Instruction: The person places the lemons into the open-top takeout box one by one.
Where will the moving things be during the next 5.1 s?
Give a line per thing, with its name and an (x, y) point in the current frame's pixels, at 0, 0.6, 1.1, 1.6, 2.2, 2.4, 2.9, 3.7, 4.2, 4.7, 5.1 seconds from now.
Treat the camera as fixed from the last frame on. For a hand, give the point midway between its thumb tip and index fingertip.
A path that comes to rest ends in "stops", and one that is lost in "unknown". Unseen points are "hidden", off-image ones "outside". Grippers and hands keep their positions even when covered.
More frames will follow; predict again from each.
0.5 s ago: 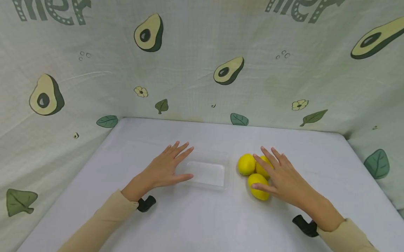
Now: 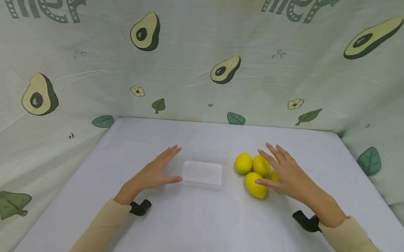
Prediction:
yellow lemon: (275, 176) (275, 176) (275, 176) (281, 180) (281, 178) (281, 178) (282, 179) (275, 167) (254, 162) (237, 162) (228, 161)
right hand: (261, 168) (276, 169) (281, 176) (281, 179) (280, 179) (280, 179) (280, 179) (274, 167) (254, 163) (235, 163) (225, 161)

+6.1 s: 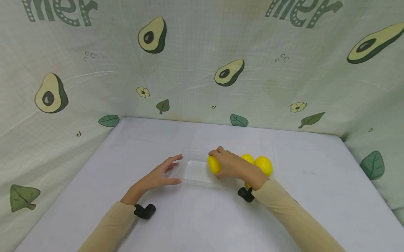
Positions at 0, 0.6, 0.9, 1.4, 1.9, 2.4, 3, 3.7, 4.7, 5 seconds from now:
right hand: (214, 166) (216, 167) (218, 166) (222, 162) (236, 167) (250, 177) (256, 185) (254, 188) (254, 186) (252, 183)

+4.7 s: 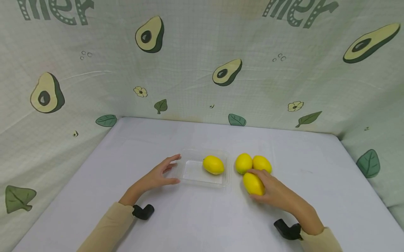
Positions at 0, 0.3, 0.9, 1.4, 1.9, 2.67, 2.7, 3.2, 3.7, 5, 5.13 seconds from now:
yellow lemon: (254, 184) (251, 181) (238, 175) (224, 175) (212, 174) (200, 174) stops
right hand: (252, 185) (250, 182) (235, 177) (223, 177) (212, 176) (207, 177) (207, 177) (209, 179) (217, 174) (253, 163) (255, 163)

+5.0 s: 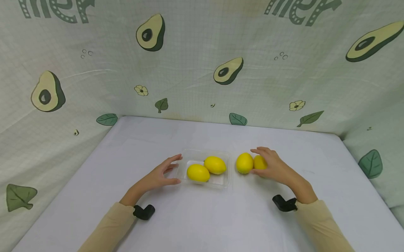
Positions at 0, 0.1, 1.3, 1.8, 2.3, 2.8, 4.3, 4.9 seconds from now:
yellow lemon: (261, 164) (261, 164) (263, 166) (263, 166) (263, 166) (263, 164) (239, 168) (228, 169)
right hand: (254, 162) (256, 162) (260, 162) (260, 162) (260, 162) (260, 160) (237, 167) (226, 169)

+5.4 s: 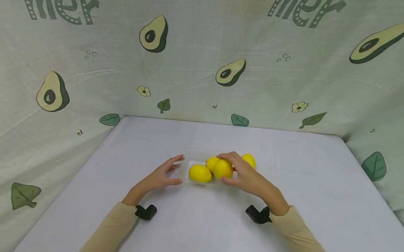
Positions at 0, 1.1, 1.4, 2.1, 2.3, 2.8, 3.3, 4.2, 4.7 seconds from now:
yellow lemon: (223, 170) (216, 176) stops
right hand: (221, 170) (223, 184) (221, 183) (235, 164) (240, 159) (248, 159) (247, 164) (241, 160) (242, 159)

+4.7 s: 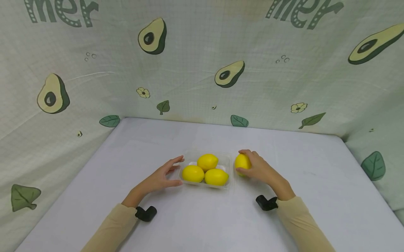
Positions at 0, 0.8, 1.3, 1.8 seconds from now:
yellow lemon: (242, 165) (239, 160) (227, 161) hidden
right hand: (240, 162) (237, 159) (224, 162) unknown

